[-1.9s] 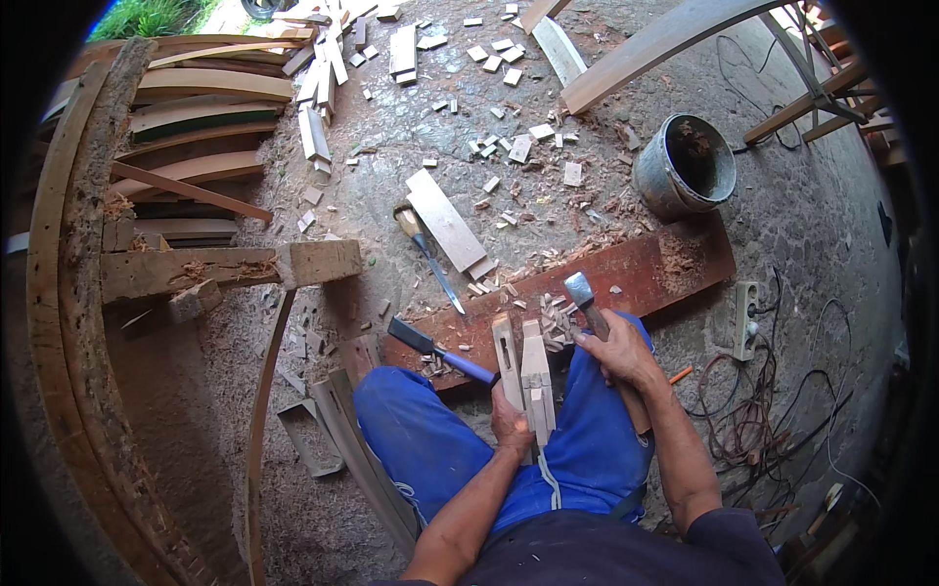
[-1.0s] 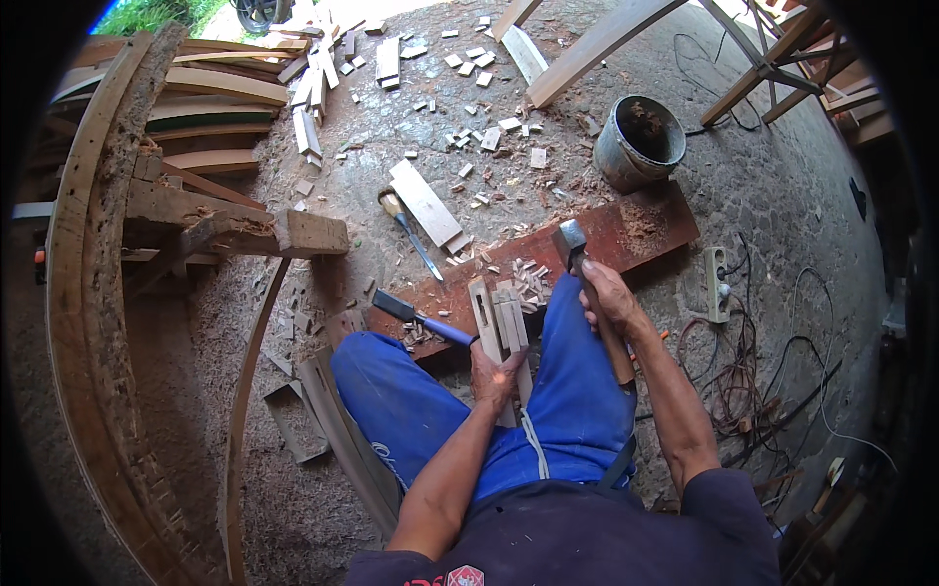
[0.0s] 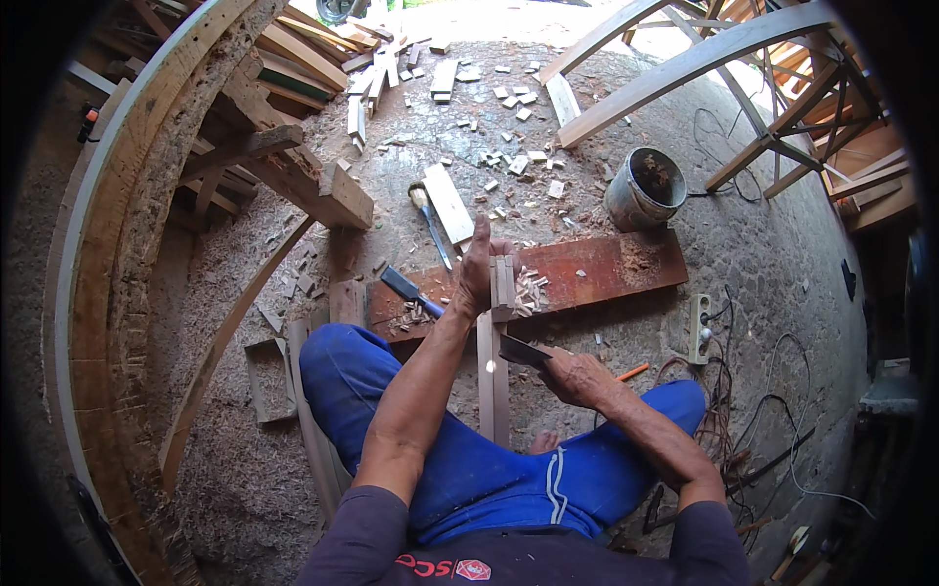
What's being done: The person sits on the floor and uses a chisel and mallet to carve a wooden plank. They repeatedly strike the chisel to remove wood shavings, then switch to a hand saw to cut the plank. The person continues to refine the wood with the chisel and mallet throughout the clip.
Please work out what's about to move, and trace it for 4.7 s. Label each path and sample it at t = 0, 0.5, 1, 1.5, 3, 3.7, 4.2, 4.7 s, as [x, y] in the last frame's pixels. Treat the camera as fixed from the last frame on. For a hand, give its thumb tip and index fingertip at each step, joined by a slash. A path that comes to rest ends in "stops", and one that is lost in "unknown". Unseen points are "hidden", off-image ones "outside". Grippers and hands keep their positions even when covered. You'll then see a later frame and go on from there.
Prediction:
hatchet with wooden handle: [540, 359] [526, 355] [530, 367] [531, 370] [519, 351] [549, 312] stops
short wooden piece with tenons: [503, 287] [502, 286] [509, 287] [513, 285] [491, 263] hidden hidden [335, 396]
pair of long mortised wooden rails: [493, 374] [496, 383] [500, 384] [501, 385] [499, 360] [499, 360] [499, 360] [492, 348]
left hand: [477, 215]/[510, 270] [484, 208]/[511, 262] [497, 212]/[518, 266] [500, 209]/[521, 267] [482, 206]/[486, 196] [302, 209]/[308, 199] [358, 305]/[357, 300] [520, 375]/[469, 344]
right hand: [544, 371]/[540, 352] [535, 361]/[536, 352] [537, 369]/[539, 360] [537, 369]/[540, 359] [536, 358]/[536, 351] [536, 335]/[545, 317] [533, 312]/[538, 321] [536, 313]/[537, 328]

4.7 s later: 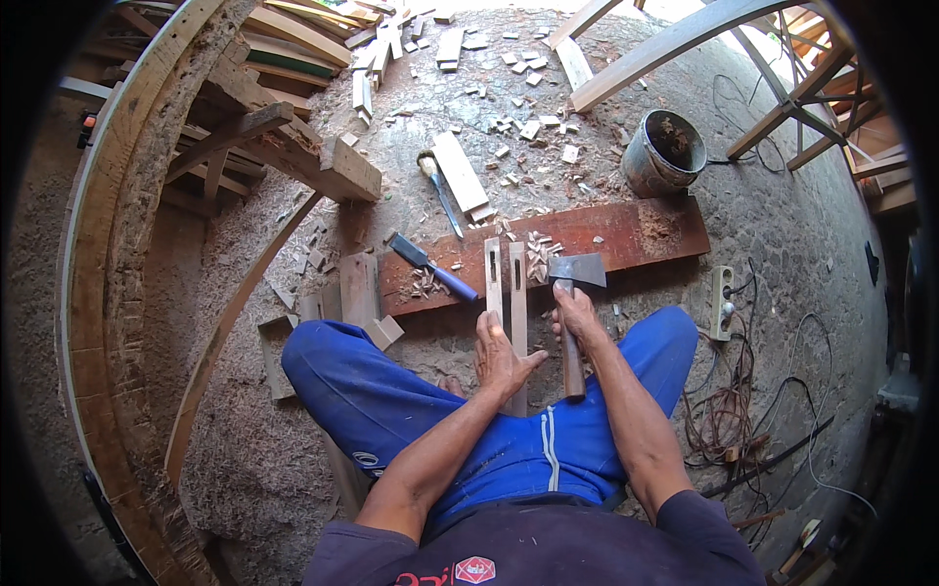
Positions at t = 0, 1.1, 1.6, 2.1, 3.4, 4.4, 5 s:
hatchet with wooden handle: [568, 290] [593, 284] [594, 279] [592, 281] [599, 275] [530, 223] [565, 155]
wide chisel with blue handle: [433, 267] [415, 268] [477, 182] [556, 217] [527, 218] hidden [520, 233]
left hand: [537, 348]/[486, 315] [458, 282]/[463, 273] [520, 172]/[511, 190] [557, 229]/[558, 210] [551, 202]/[534, 221] [533, 229]/[529, 215] [531, 225]/[516, 237]
right hand: [555, 284]/[557, 299] [589, 274]/[583, 283] [591, 267]/[582, 275] [582, 267]/[578, 275] [585, 288]/[588, 274] [558, 262]/[559, 233] [552, 230]/[574, 196]

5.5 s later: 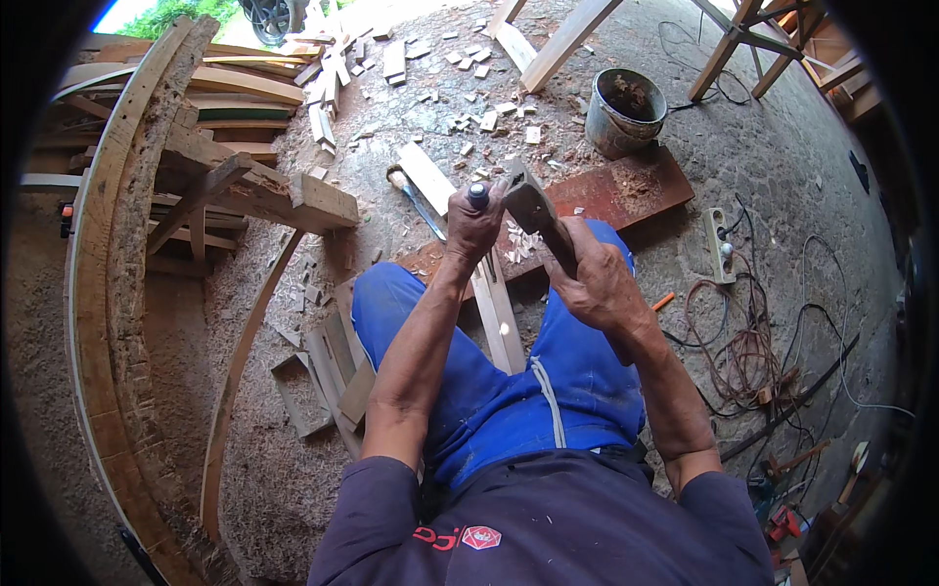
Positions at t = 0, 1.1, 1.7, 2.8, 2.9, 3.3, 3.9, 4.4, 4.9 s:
hatchet with wooden handle: [552, 234] [499, 212] [524, 243] [569, 235] [556, 222] [494, 207] [578, 243] stops
wide chisel with blue handle: [477, 196] hidden [504, 284] [498, 209] [492, 213] [456, 207] [374, 196] [341, 332] [383, 438]
left hand: [501, 193]/[493, 213] [506, 233]/[500, 221] [526, 254]/[521, 256] [520, 200]/[505, 219] [518, 206]/[504, 222] [504, 222]/[504, 215] [428, 156]/[417, 197] [362, 326]/[345, 332] [424, 407]/[402, 402]
right hand: [549, 260]/[554, 231] [530, 253]/[527, 225] [553, 270]/[552, 243] [561, 265]/[567, 235] [555, 255]/[561, 221] [535, 246]/[530, 214] [585, 267]/[592, 247] [579, 265]/[588, 243] [581, 264]/[589, 240]

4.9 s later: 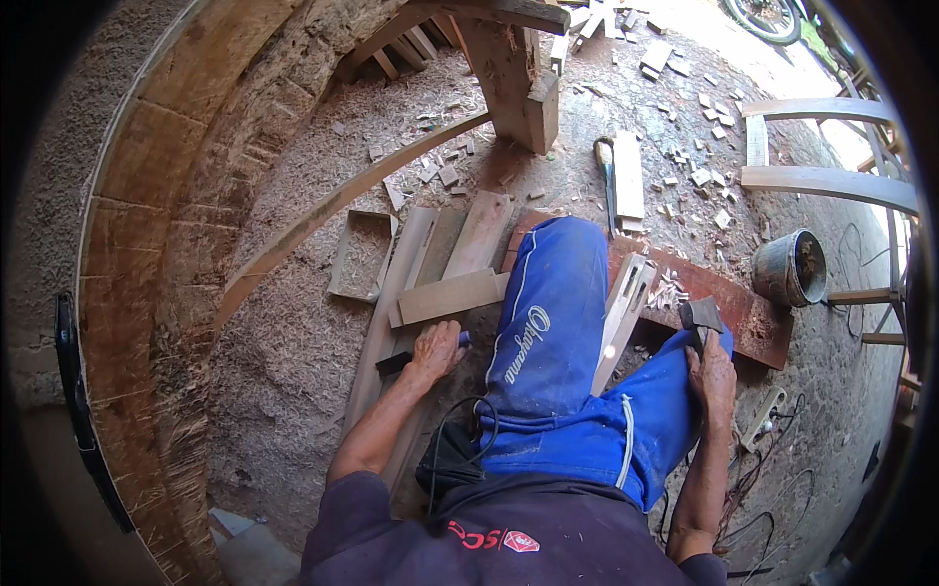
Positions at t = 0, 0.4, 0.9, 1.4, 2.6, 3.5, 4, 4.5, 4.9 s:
hatchet with wooden handle: [701, 327] [703, 328] [698, 325] [699, 325] [766, 368] [736, 351] [721, 338] [720, 245] [728, 238]
short wooden piece with tenons: [448, 296] [466, 292] [527, 171] [712, 286] [701, 331] [671, 278] [673, 249] [684, 277] [693, 269]
left hand: [466, 351]/[450, 332] [465, 308]/[453, 270] [477, 186]/[467, 143] [637, 280]/[640, 265] [699, 343]/[675, 355] [617, 270]/[622, 237] [633, 261]/[630, 233] [661, 279]/[667, 248] [664, 270]/[669, 222]
right hand: [691, 350]/[709, 337] [688, 349]/[707, 340] [684, 348]/[703, 342] [685, 346]/[703, 340] [740, 374]/[751, 362] [706, 360]/[713, 350] [693, 353]/[712, 327] [727, 307]/[750, 266] [732, 295]/[756, 250]

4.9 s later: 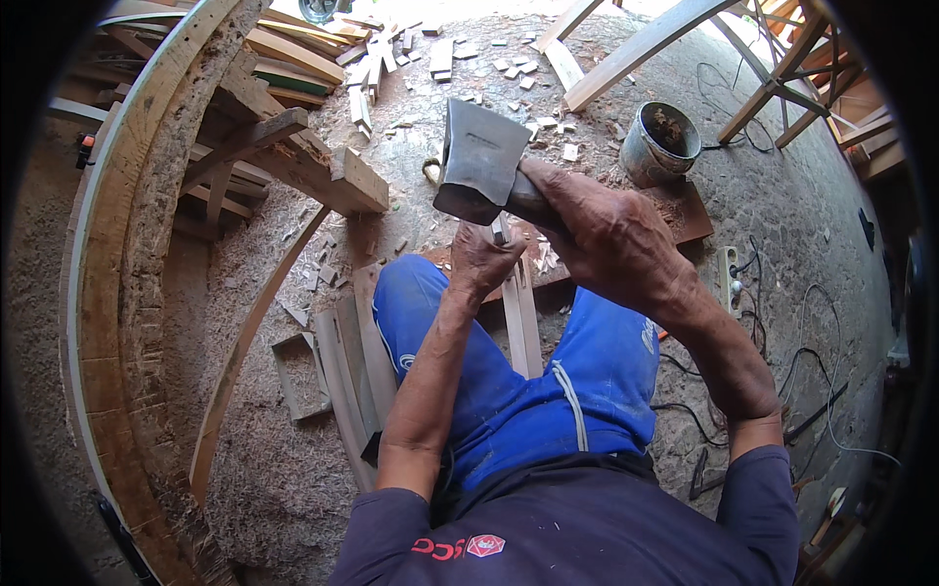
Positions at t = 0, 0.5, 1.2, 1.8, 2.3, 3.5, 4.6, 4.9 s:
hatchet with wooden handle: [506, 183] [500, 204] [499, 133] [516, 154] [502, 186] [528, 147] [579, 189] [579, 189]
short wooden piece with tenons: [500, 230] [498, 243] [494, 229] [503, 236] [502, 239] [512, 295] [527, 343] [522, 347]
pair of long mortised wooden rails: [521, 315] [521, 315] [521, 315] [521, 315] [521, 315] [529, 326] [540, 333] [538, 338]
left hand: [523, 237]/[499, 196] [524, 240]/[504, 213] [527, 243]/[497, 220] [527, 246]/[501, 225] [532, 240]/[510, 224] [540, 315]/[510, 311] [547, 341]/[519, 331] [547, 342]/[518, 329]
right hand: [551, 224]/[537, 171] [548, 231]/[530, 188] [545, 186]/[541, 147] [542, 213]/[542, 179] [547, 221]/[546, 198] [553, 173]/[547, 165] [566, 233]/[558, 216] [564, 243]/[556, 224]

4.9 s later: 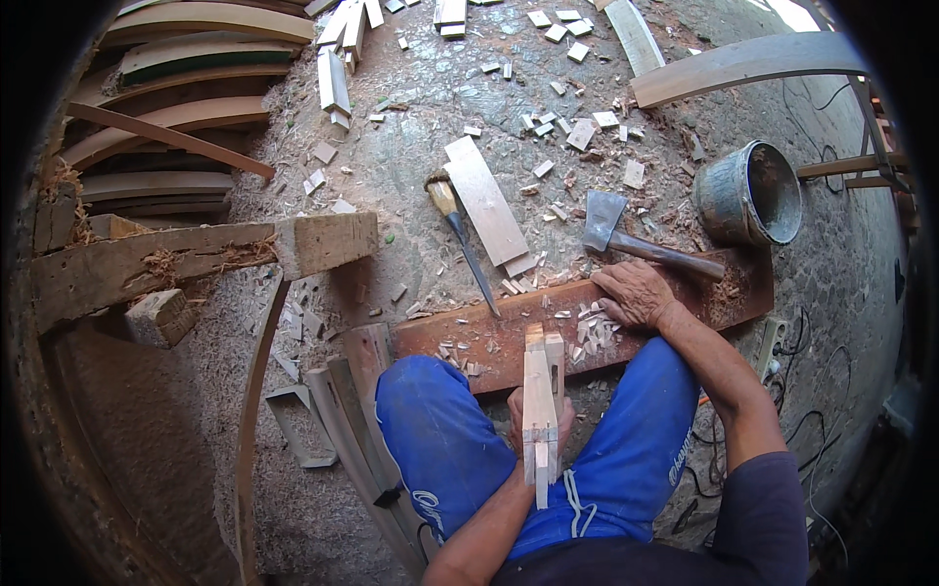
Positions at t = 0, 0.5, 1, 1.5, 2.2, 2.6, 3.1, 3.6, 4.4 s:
short wooden piece with tenons: [538, 410] [536, 440] [519, 365] [505, 306] [542, 278] [564, 247] [546, 372] [491, 448] hidden
pair of long mortised wooden rails: [555, 384] [553, 390] [550, 406] [533, 439] [552, 438] [547, 463] [488, 549] [470, 572] outside
left hand: [566, 406]/[535, 389] [563, 417]/[533, 398] [561, 403]/[517, 393] [513, 495]/[528, 510] [528, 507]/[538, 495] [533, 519]/[543, 517] outside outside outside
right hand: [603, 304]/[596, 275] [603, 309]/[596, 282] [597, 285]/[592, 261] [597, 277]/[593, 255] [603, 272]/[595, 247] [598, 265]/[597, 238] [595, 253]/[588, 226] [597, 273]/[594, 250] [595, 280]/[591, 257]

